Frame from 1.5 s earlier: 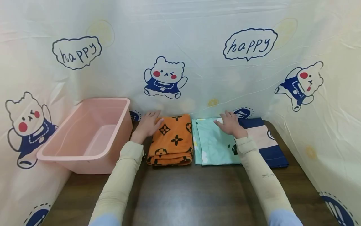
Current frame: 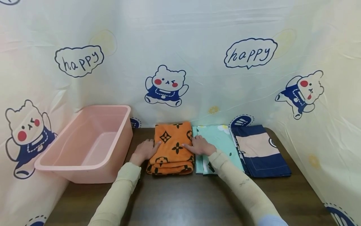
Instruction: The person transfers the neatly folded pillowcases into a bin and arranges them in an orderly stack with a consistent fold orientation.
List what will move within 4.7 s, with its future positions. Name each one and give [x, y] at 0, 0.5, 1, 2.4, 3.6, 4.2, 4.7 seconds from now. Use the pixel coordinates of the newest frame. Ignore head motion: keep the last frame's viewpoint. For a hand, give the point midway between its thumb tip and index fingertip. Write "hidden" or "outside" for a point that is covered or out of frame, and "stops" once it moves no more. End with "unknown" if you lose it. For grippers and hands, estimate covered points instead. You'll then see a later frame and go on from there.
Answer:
folded orange patterned pillowcase: [172, 148] [172, 147] [173, 148] [174, 141] [176, 135] [175, 133] [173, 132]
left hand: [151, 142] [154, 146] [156, 150] [155, 141] [155, 135] [154, 133] [152, 131]
right hand: [182, 142] [182, 147] [182, 150] [185, 143] [187, 136] [187, 134] [186, 133]

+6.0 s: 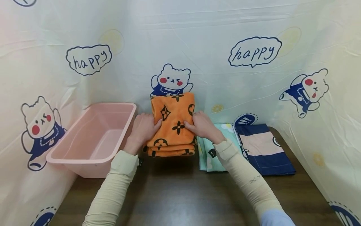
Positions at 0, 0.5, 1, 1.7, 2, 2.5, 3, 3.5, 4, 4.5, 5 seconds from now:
folded orange patterned pillowcase: [172, 124] [169, 122] [166, 121] [161, 120] [159, 118] [154, 117] [151, 114] [147, 112] [140, 109] [134, 107] [129, 107]
left hand: [151, 123] [147, 121] [144, 120] [139, 117] [137, 116] [132, 114] [128, 113] [122, 109] [116, 105] [109, 104] [104, 103]
right hand: [185, 125] [181, 123] [179, 122] [173, 120] [170, 119] [166, 117] [164, 114] [159, 112] [154, 109] [148, 108] [142, 106]

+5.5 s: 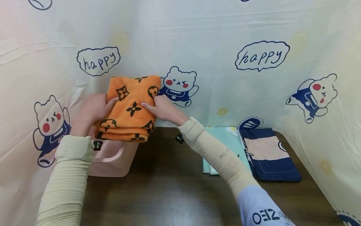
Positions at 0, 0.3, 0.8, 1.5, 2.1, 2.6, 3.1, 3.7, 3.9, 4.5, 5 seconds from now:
folded orange patterned pillowcase: [130, 107] [127, 109] [123, 110] [116, 114] [112, 116] [109, 118] [109, 119] [108, 122] [107, 124] [107, 127] [109, 142]
left hand: [106, 103] [104, 104] [99, 105] [94, 109] [90, 110] [86, 110] [85, 110] [86, 115] [86, 116] [86, 120] [88, 114]
right hand: [142, 107] [139, 108] [136, 110] [130, 113] [126, 116] [122, 119] [120, 120] [119, 124] [119, 125] [118, 127] [120, 117]

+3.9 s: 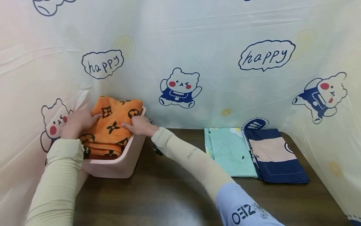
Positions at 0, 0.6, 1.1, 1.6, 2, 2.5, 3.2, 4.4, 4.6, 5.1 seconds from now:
folded orange patterned pillowcase: [111, 126] [111, 129] [113, 143] stops
left hand: [91, 118] [91, 122] [93, 116] [117, 116] [141, 126] [176, 146] [203, 158] [205, 154] stops
right hand: [123, 127] [121, 129] [123, 118] [141, 124] [168, 133] [202, 142] [236, 152] [236, 154] stops

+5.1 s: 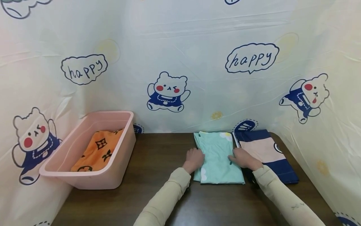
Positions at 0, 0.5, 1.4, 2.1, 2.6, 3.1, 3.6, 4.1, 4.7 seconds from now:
folded mint green floral pillowcase: [218, 158] [217, 156] [214, 155] [210, 154] [208, 153] [206, 153] [204, 153] [201, 152] [197, 152]
left hand: [196, 158] [195, 156] [191, 154] [188, 152] [186, 151] [185, 151] [182, 151] [179, 150] [175, 149]
right hand: [226, 158] [226, 156] [224, 154] [221, 153] [219, 152] [218, 151] [215, 151] [212, 150] [208, 150]

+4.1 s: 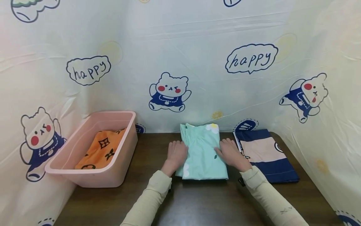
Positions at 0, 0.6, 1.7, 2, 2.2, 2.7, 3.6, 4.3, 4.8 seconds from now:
folded mint green floral pillowcase: [201, 151] [198, 150] [192, 146] [190, 144] [189, 143] [184, 141] [177, 139] [173, 139] [168, 137]
left hand: [180, 150] [176, 148] [171, 143] [169, 140] [167, 139] [162, 135] [154, 134] [150, 132] [144, 130]
right hand: [213, 150] [209, 149] [203, 145] [201, 143] [200, 142] [197, 140] [190, 138] [185, 136] [180, 134]

